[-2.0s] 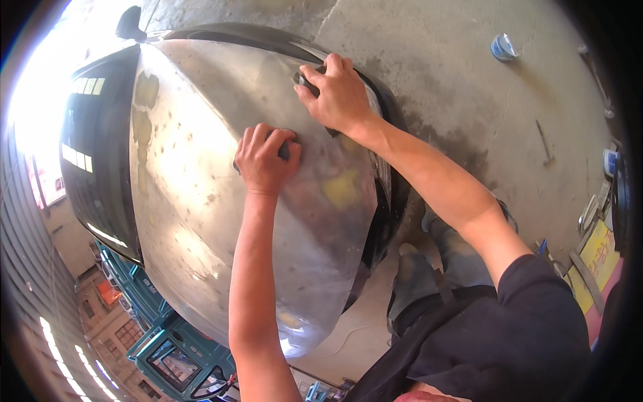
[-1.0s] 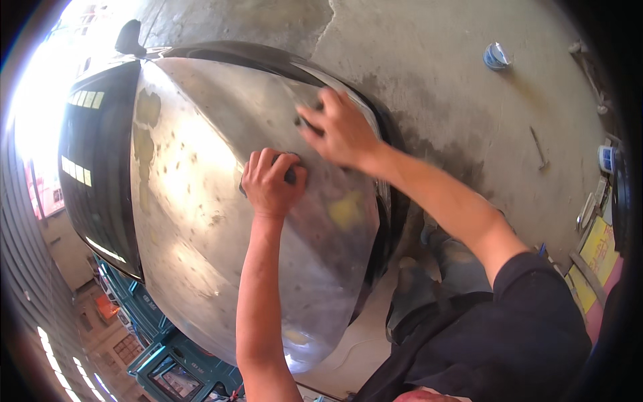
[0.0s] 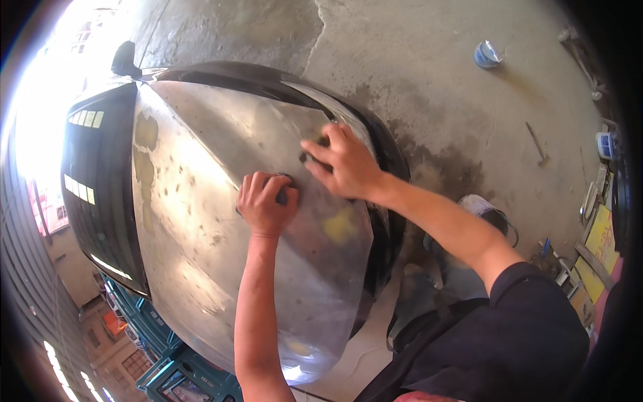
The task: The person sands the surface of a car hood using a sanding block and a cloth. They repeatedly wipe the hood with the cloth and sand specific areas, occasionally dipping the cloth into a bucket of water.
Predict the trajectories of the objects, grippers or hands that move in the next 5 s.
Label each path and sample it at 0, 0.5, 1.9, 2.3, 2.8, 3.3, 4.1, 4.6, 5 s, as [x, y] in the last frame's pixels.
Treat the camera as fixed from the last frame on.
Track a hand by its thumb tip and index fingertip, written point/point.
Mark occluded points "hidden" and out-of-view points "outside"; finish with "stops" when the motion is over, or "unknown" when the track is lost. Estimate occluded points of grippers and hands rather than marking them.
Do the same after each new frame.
dark cloth: [271, 195] [276, 186] [267, 158] [266, 165] stops
black sanding block: [323, 161] [314, 105] [308, 108] [311, 122] [326, 143] [319, 128] [334, 150] [303, 124] [311, 144]
left hand: [284, 185]/[287, 182] [285, 179]/[290, 175] [280, 138]/[274, 147] [279, 142]/[274, 151] [279, 142]/[274, 152] stops
right hand: [305, 152]/[300, 131] [299, 103]/[299, 88] [304, 116]/[297, 93] [310, 125]/[302, 102] [320, 135]/[309, 113] [315, 128]/[307, 107] [328, 149]/[318, 126] [303, 129]/[293, 107] [300, 135]/[291, 114]

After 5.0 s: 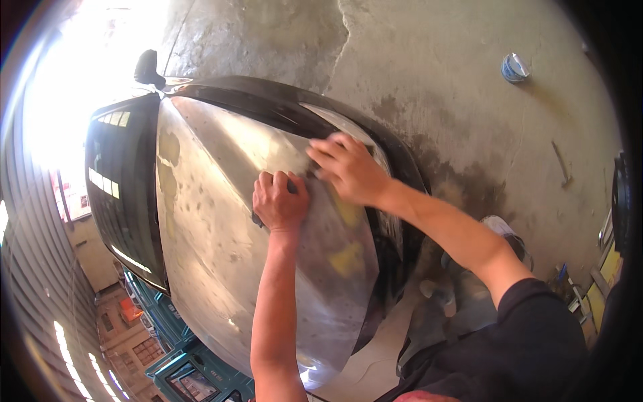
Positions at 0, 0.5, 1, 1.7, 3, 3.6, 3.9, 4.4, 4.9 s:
black sanding block: [327, 176] [342, 184] [342, 176] [435, 247] [434, 282] [431, 294] [431, 294] [424, 297] [419, 280]
left hand: [291, 171]/[286, 180] [291, 167]/[286, 176] [286, 165]/[281, 173] [335, 198]/[307, 174] [386, 236]/[360, 210] [377, 229]/[356, 196] [377, 223]/[360, 187] [377, 263]/[360, 236] [371, 248]/[355, 218]
right hand: [316, 165]/[308, 144] [335, 183]/[330, 157] [341, 174]/[343, 150] [432, 227]/[421, 226] [433, 265]/[424, 262] [430, 278]/[422, 274] [431, 278]/[423, 274] [424, 280]/[414, 277] [421, 260]/[409, 271]

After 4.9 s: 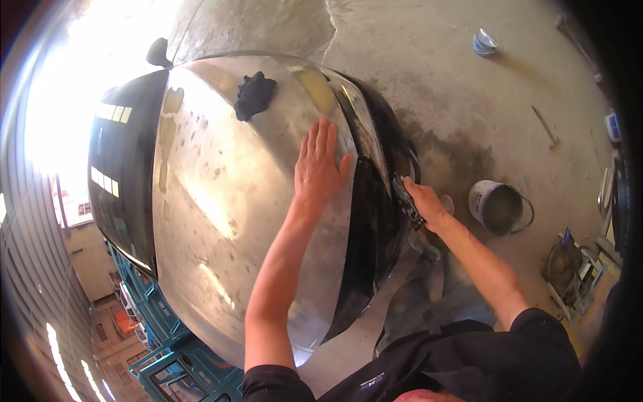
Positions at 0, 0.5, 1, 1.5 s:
black sanding block: [408, 203] [416, 223] [423, 224] [438, 218]
left hand: [349, 155]/[329, 123] [344, 155]/[309, 133] [361, 164]/[320, 146] [352, 148]/[308, 137]
right hand: [404, 178]/[395, 196] [413, 197]/[403, 215] [421, 198]/[413, 216] [440, 194]/[431, 212]

